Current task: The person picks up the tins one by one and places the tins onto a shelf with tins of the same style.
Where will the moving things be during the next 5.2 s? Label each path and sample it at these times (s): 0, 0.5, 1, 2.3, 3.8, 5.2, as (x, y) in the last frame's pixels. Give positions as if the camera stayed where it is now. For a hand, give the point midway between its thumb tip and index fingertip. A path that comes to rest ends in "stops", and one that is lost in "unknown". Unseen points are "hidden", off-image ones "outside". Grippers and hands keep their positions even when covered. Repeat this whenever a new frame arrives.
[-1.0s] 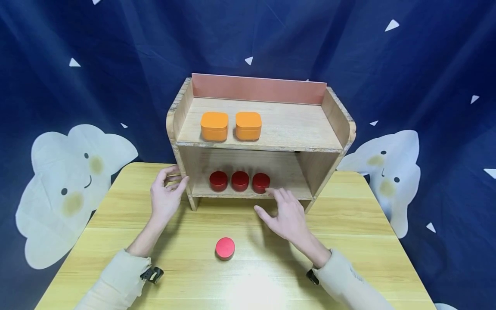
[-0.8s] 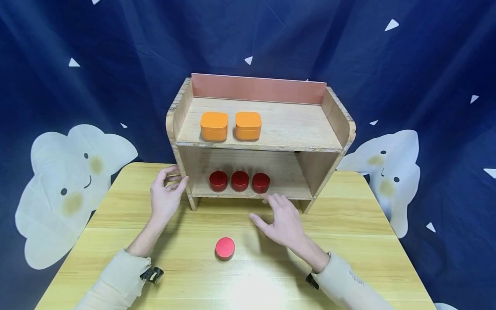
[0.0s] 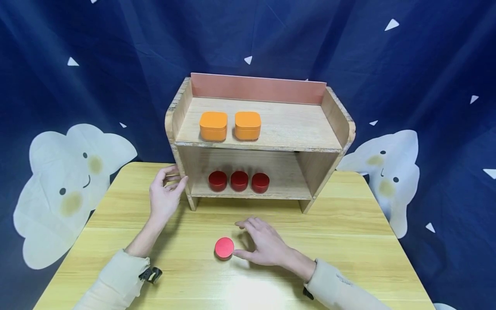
round red tin: (224, 248) (224, 248) (224, 248) (229, 254) (256, 237) (279, 213)
right hand: (233, 240) (226, 249) (224, 249) (227, 257) (254, 242) (278, 217)

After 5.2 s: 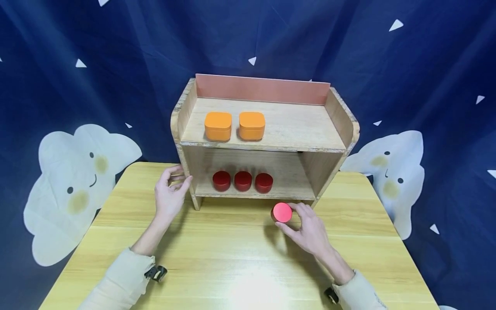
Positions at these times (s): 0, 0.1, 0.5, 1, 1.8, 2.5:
round red tin: (282, 213) (283, 210) (286, 200) (286, 193) (284, 187) (284, 184)
right hand: (281, 217) (282, 214) (285, 205) (284, 197) (283, 191) (283, 188)

